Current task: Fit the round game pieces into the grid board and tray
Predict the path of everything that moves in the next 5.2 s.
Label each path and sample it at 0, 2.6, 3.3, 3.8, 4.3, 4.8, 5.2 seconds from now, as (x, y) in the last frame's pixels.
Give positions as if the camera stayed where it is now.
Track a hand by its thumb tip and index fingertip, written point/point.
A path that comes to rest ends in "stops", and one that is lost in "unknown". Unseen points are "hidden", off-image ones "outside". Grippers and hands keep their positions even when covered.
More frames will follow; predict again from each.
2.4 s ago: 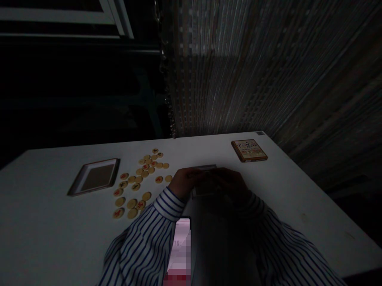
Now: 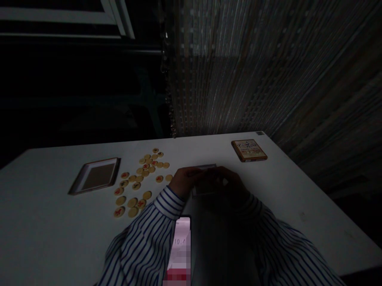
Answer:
left hand: (206, 174)/(206, 174) (191, 181)/(191, 170) stops
right hand: (212, 179)/(207, 173) (209, 188)/(207, 186) (211, 189)/(208, 189) (211, 189)/(209, 189) (211, 189)/(208, 189) (212, 188)/(211, 188) (213, 189)/(216, 190)

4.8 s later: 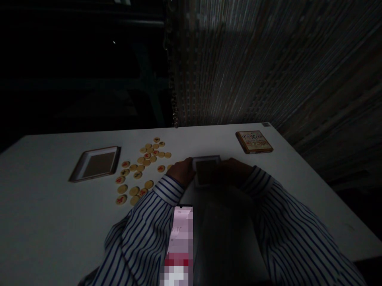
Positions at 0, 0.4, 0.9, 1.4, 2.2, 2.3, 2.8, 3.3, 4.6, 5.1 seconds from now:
round wooden game piece with red character: (169, 167) (169, 167) (169, 167) (169, 167) (169, 167) (169, 167) (169, 167) (168, 168) (165, 159) (163, 161)
left hand: (194, 171)/(194, 161) (194, 171)/(194, 161) (194, 171)/(194, 161) (188, 157)/(187, 159) (173, 148)/(172, 149) (172, 149)/(171, 151) (156, 158)/(155, 157) (165, 167)/(166, 161) (165, 162)/(166, 157) (160, 160)/(164, 159)
right hand: (215, 180)/(214, 179) (217, 180)/(219, 181) (218, 177)/(221, 178) (223, 167)/(219, 165) (222, 157)/(221, 158) (223, 156)/(220, 157) (220, 153)/(217, 149) (202, 150)/(199, 146) (185, 156)/(183, 154) (184, 158)/(181, 156)

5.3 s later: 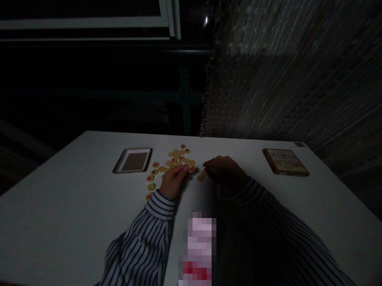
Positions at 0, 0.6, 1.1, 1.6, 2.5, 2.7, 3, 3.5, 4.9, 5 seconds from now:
round wooden game piece with red character: (191, 169) (191, 171) (189, 178) (183, 184) hidden hidden hidden hidden hidden hidden
round wooden game piece with black character: (204, 174) hidden hidden hidden hidden hidden hidden (194, 169) (189, 170) (189, 170)
left hand: (189, 167)/(192, 167) (189, 168)/(193, 170) (170, 165)/(171, 161) (172, 169)/(174, 164) (184, 174)/(187, 170) (185, 175)/(188, 171) (186, 175)/(188, 171) (187, 175)/(188, 170) stops
right hand: (207, 170)/(204, 167) (191, 176)/(191, 168) (190, 179)/(190, 176) (184, 186)/(188, 185) (202, 176)/(203, 173) (201, 176)/(203, 173) (203, 171)/(203, 171) (196, 171)/(194, 170) (190, 177)/(187, 169) (190, 176)/(188, 168)

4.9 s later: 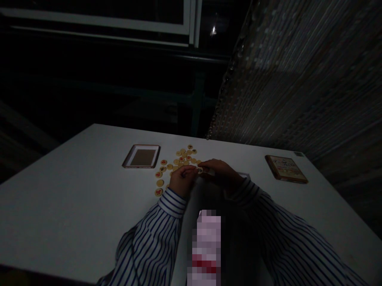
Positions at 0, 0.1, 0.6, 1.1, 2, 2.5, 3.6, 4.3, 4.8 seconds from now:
round wooden game piece: hidden hidden (193, 184) hidden hidden (206, 174) (210, 175) (221, 178) (230, 180)
left hand: (199, 171)/(196, 169) (198, 171)/(196, 169) (190, 167)/(190, 166) (192, 172)/(192, 168) (193, 172)/(193, 169) (195, 174)/(196, 170) (209, 178)/(207, 176) (219, 183)/(218, 180) (229, 184)/(228, 183)
right hand: (200, 175)/(197, 168) (200, 175)/(198, 168) (205, 167)/(204, 163) (204, 167)/(205, 166) (207, 178)/(205, 175) (208, 177)/(206, 174) (216, 177)/(211, 175) (226, 181)/(221, 177) (235, 182)/(229, 179)

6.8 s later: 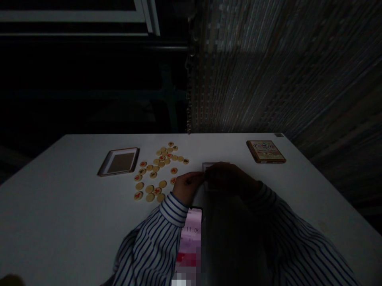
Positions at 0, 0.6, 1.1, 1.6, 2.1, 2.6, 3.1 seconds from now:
left hand: (204, 177)/(205, 175) (203, 179)/(205, 175) (206, 189)/(206, 179) (209, 192)/(206, 179) stops
right hand: (210, 182)/(206, 174) (215, 180)/(210, 177) (215, 184)/(212, 183) (217, 186)/(213, 185) stops

